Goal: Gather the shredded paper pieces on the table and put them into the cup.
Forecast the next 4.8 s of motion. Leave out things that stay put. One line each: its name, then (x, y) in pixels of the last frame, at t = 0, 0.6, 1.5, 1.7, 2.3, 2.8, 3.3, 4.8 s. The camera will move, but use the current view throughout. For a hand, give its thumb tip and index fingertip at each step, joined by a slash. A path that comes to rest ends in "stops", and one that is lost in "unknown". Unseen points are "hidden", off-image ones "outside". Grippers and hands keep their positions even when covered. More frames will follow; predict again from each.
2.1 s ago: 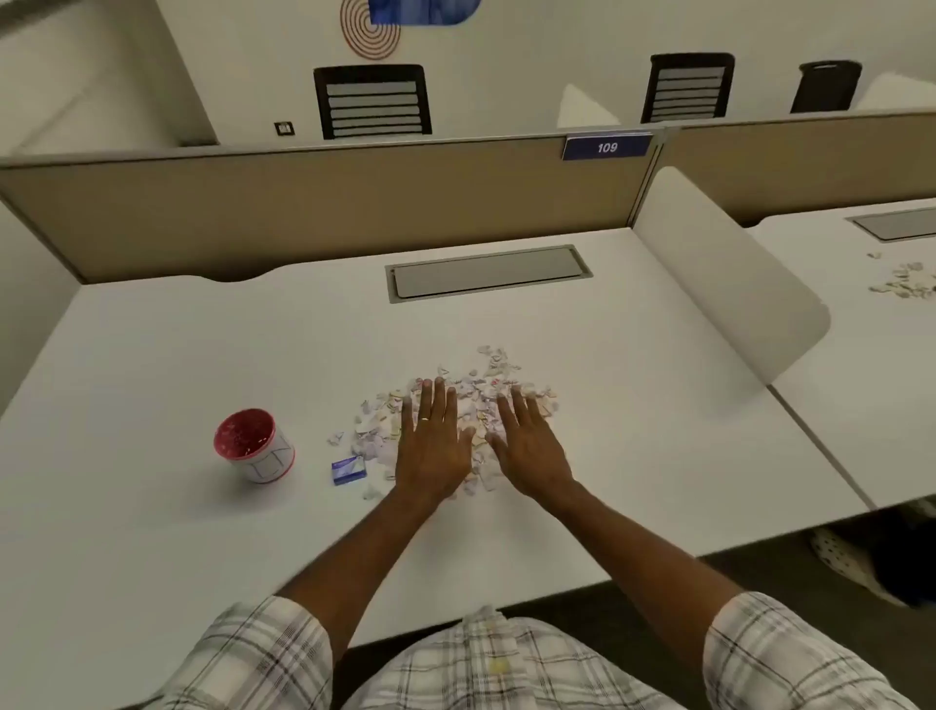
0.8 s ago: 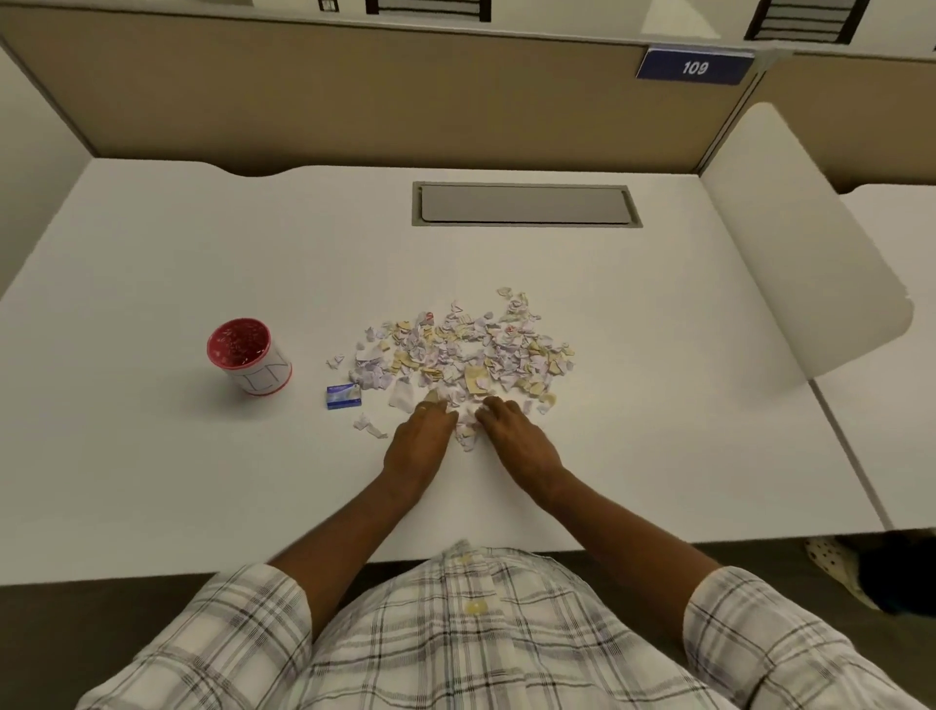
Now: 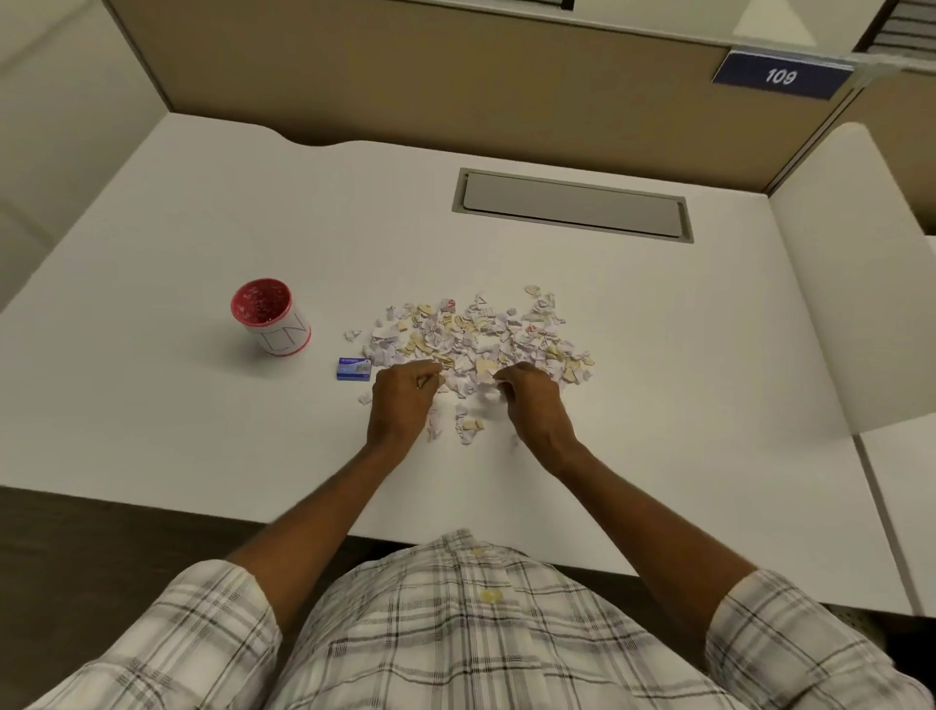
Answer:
small blue and white paper piece: (354, 369) (354, 369) (354, 369) (354, 369) (354, 369) (354, 369) (396, 386) hidden
bunch of white paper scraps: (505, 381) (466, 385) (279, 290) (258, 289) (253, 303) hidden hidden hidden
left hand: (438, 377)/(436, 362) (273, 289)/(273, 283) (235, 280)/(241, 270) (225, 285)/(229, 274) (240, 293)/(241, 280) (318, 342)/(315, 307) (421, 432)/(410, 375) (441, 391)/(447, 372)
right hand: (514, 389)/(501, 392) (476, 395)/(463, 401) (297, 293)/(289, 298) (264, 286)/(262, 283) (259, 298)/(258, 280) (369, 353)/(372, 335) (475, 398)/(467, 378) (488, 397)/(478, 380)

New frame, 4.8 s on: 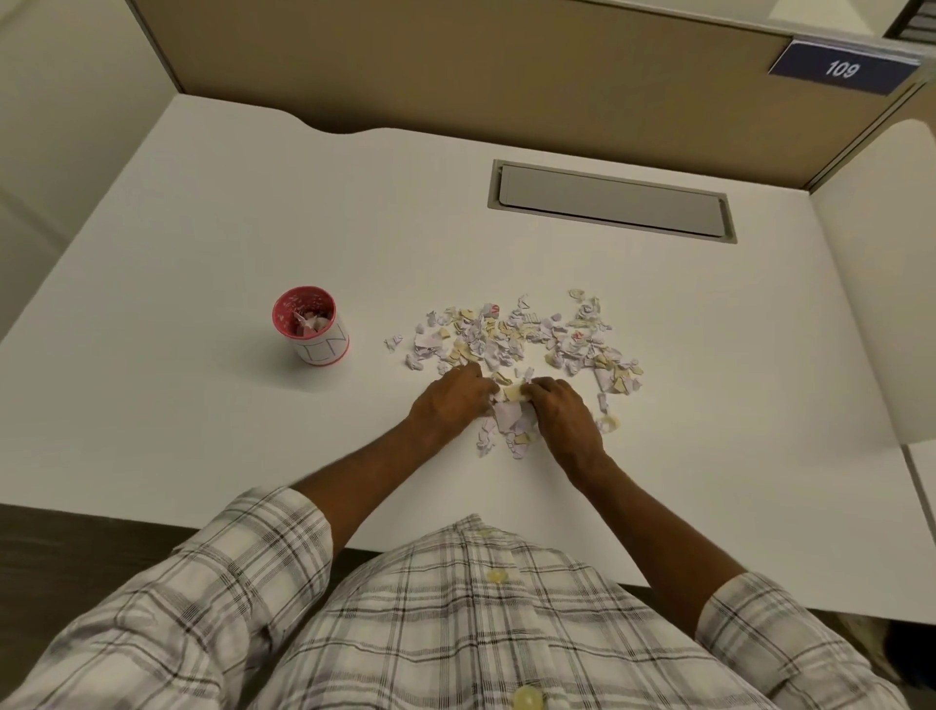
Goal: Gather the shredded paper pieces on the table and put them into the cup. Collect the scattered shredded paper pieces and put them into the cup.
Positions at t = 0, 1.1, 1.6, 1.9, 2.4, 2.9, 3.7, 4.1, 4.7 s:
pile of shredded paper pieces: (515, 359) (531, 344) stops
bunch of white and yellow paper scraps: (491, 389) (300, 287) (310, 314) hidden hidden hidden hidden hidden hidden
bunch of white and yellow paper scraps: (524, 389) (508, 369) (506, 359) (443, 331) (301, 303) (295, 298) hidden hidden hidden
left hand: (491, 403)/(495, 383) (292, 301)/(301, 289) (307, 316)/(311, 298) (290, 306)/(302, 298) (280, 316)/(275, 288) (291, 312)/(291, 305) (292, 314)/(300, 297) (344, 348)/(356, 336) (396, 415)/(382, 379)
right hand: (538, 409)/(527, 391) (516, 375)/(510, 369) (507, 363)/(504, 359) (439, 334)/(441, 338) (310, 314)/(306, 302) (296, 312)/(298, 280) (347, 306)/(343, 296) (379, 407)/(365, 383) (503, 439)/(508, 402)

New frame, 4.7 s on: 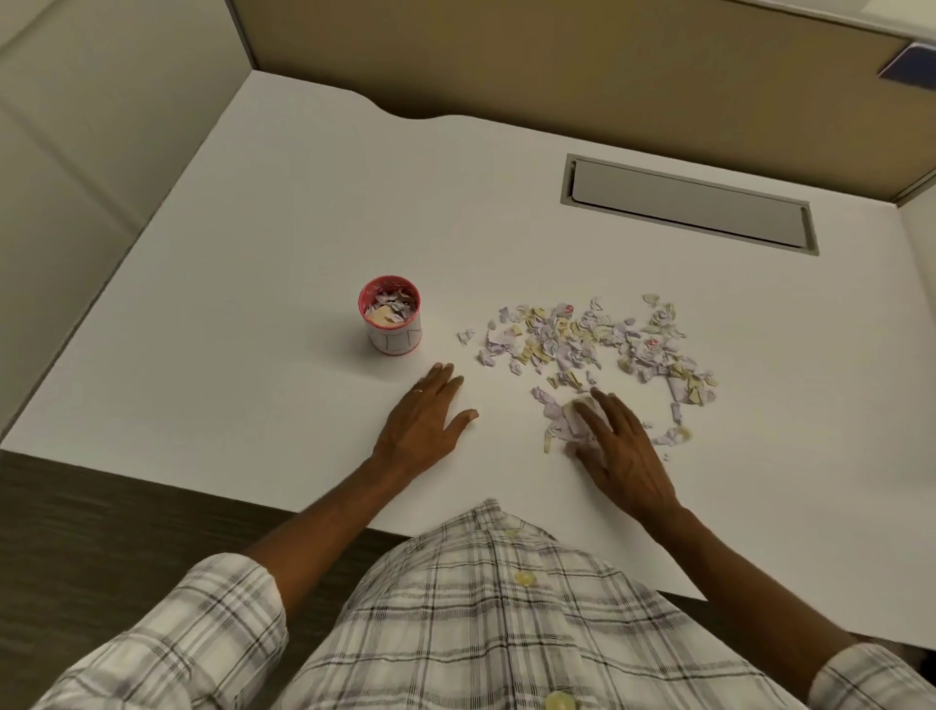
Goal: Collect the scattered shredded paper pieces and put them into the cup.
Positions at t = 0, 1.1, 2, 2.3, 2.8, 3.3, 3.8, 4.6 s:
bunch of white paper scraps: hidden hidden (566, 441) (551, 433) (558, 437) (543, 434) (535, 431) (536, 422)
bunch of white paper scraps: (575, 420) (638, 441) (621, 448) (620, 443) (635, 453) (623, 458) (635, 464) (611, 444)
left hand: (471, 410)/(455, 373) (510, 389)/(508, 346) (579, 442)/(577, 431) (555, 435)/(560, 412) (563, 450)/(565, 430) (555, 450)/(540, 400) (526, 456)/(540, 401) (546, 438)/(536, 386)
right hand: (576, 443)/(582, 405) (630, 459)/(670, 414) (602, 454)/(609, 412) (612, 447)/(615, 427) (629, 463)/(625, 439) (615, 474)/(622, 430) (648, 500)/(639, 437) (632, 481)/(606, 439)

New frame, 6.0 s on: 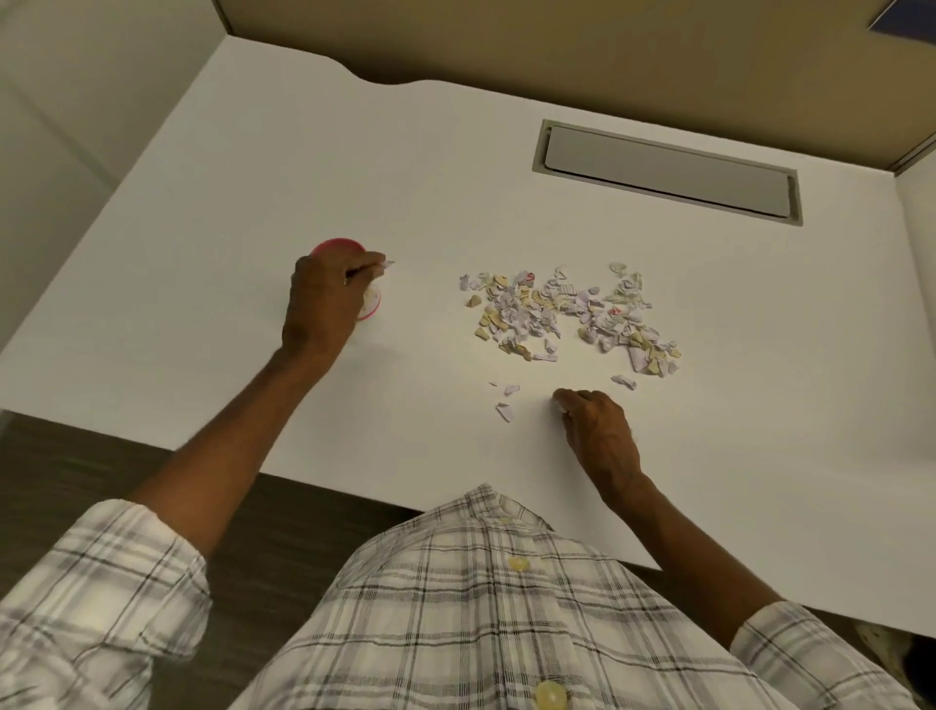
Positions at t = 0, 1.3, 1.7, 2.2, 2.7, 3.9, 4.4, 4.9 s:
bunch of white paper scraps: (371, 268) (330, 264) hidden hidden hidden hidden hidden hidden
bunch of white paper scraps: (562, 405) (366, 250) (331, 258) (335, 255) hidden hidden hidden hidden
left hand: (377, 266)/(382, 258) (314, 258)/(321, 236) (315, 261)/(307, 223) (318, 261)/(314, 237) (344, 256)/(352, 250) (340, 278)/(348, 276) (339, 275)/(354, 279) (340, 277)/(349, 271)
right hand: (572, 416)/(560, 402) (360, 254)/(354, 248) (333, 270)/(326, 245) (341, 268)/(342, 247) (419, 255)/(421, 246) (531, 340)/(528, 335) stops

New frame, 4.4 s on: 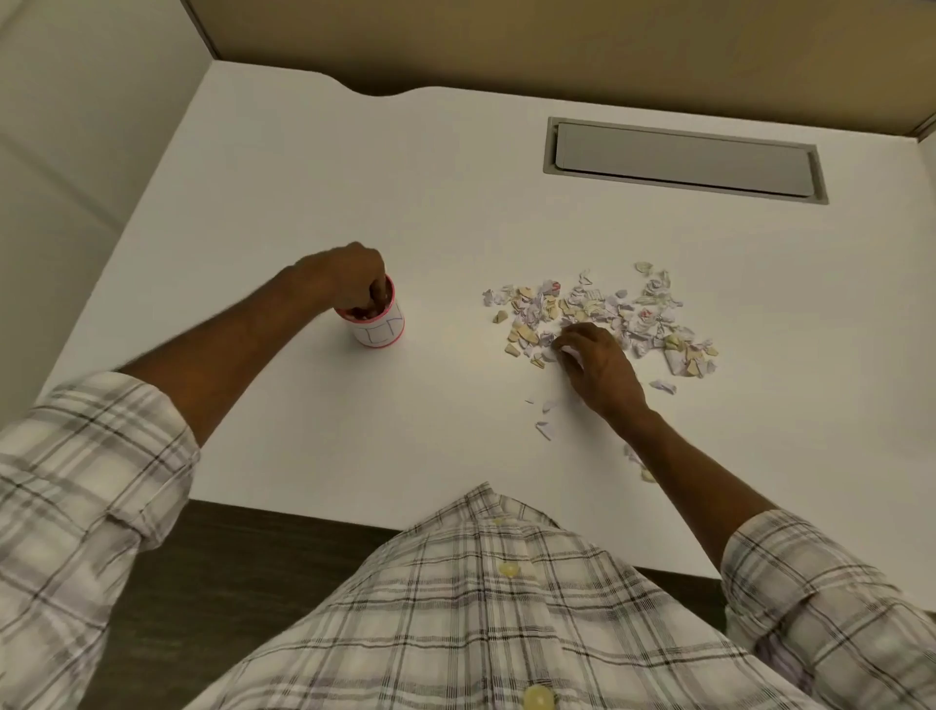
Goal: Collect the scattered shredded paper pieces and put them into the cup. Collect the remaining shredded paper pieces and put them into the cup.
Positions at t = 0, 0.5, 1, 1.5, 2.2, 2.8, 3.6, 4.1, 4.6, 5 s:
bunch of pastel paper scraps: hidden hidden hidden hidden (535, 341) (556, 355) (559, 367) (528, 367) (528, 366) (519, 361)
bunch of pastel paper scraps: hidden hidden hidden (682, 348) (588, 367) (588, 361) (613, 380) (625, 380) (616, 367) (609, 365)
left hand: (364, 307)/(378, 309) (363, 307)/(371, 300) (364, 305)/(371, 303) (370, 303)/(375, 299) (538, 362)/(534, 314) (563, 374)/(554, 350) (572, 391)/(583, 369) (544, 385)/(522, 330) (515, 382)/(524, 337) (516, 385)/(529, 347)
right hand: (563, 351)/(561, 348) (564, 351)/(560, 347) (574, 353)/(568, 350) (673, 349)/(685, 336) (608, 384)/(595, 370) (582, 385)/(588, 335) (599, 399)/(625, 345) (627, 391)/(630, 348) (634, 401)/(612, 359) (636, 396)/(618, 369)

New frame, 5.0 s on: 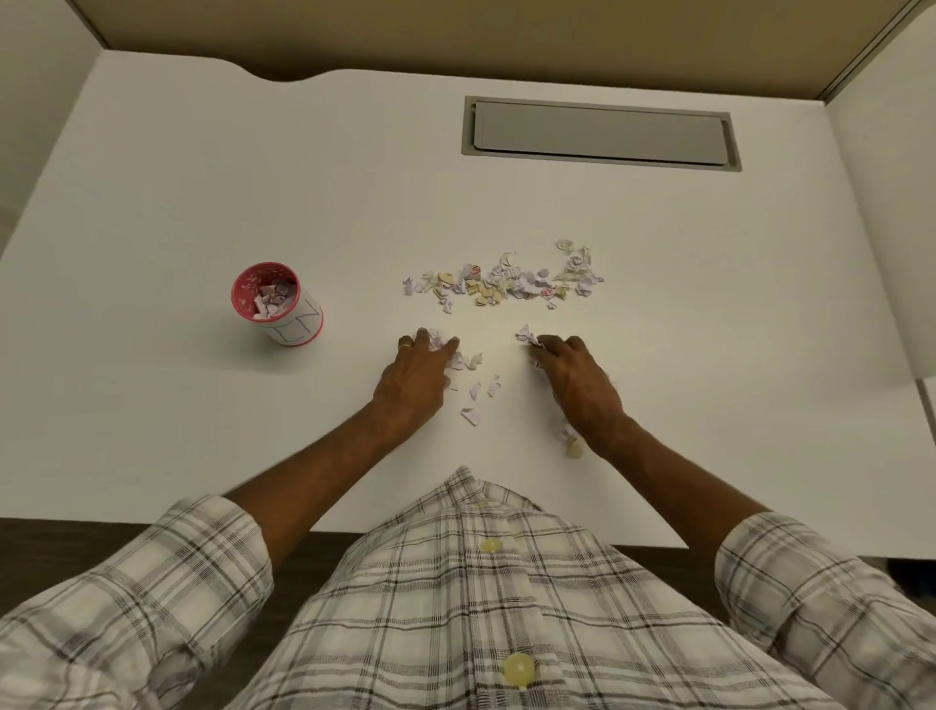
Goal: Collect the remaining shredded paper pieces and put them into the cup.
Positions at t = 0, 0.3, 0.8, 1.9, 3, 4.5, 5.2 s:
bunch of pastel paper scraps: (440, 348) (432, 347) (432, 363) (274, 295) (279, 298) hidden hidden
bunch of pastel paper scraps: (532, 345) (532, 343) (533, 344) (534, 344) (533, 340) (260, 285) hidden
left hand: (438, 373)/(450, 334) (425, 376)/(434, 336) (409, 377)/(422, 361) (270, 299)/(278, 286) (273, 299)/(286, 289) (237, 291)/(235, 261) (278, 301)/(280, 288)
right hand: (560, 374)/(541, 349) (564, 374)/(539, 347) (558, 367)/(540, 344) (552, 359)/(542, 345) (545, 353)/(533, 346) (259, 290)/(266, 256) (316, 408)/(296, 377)

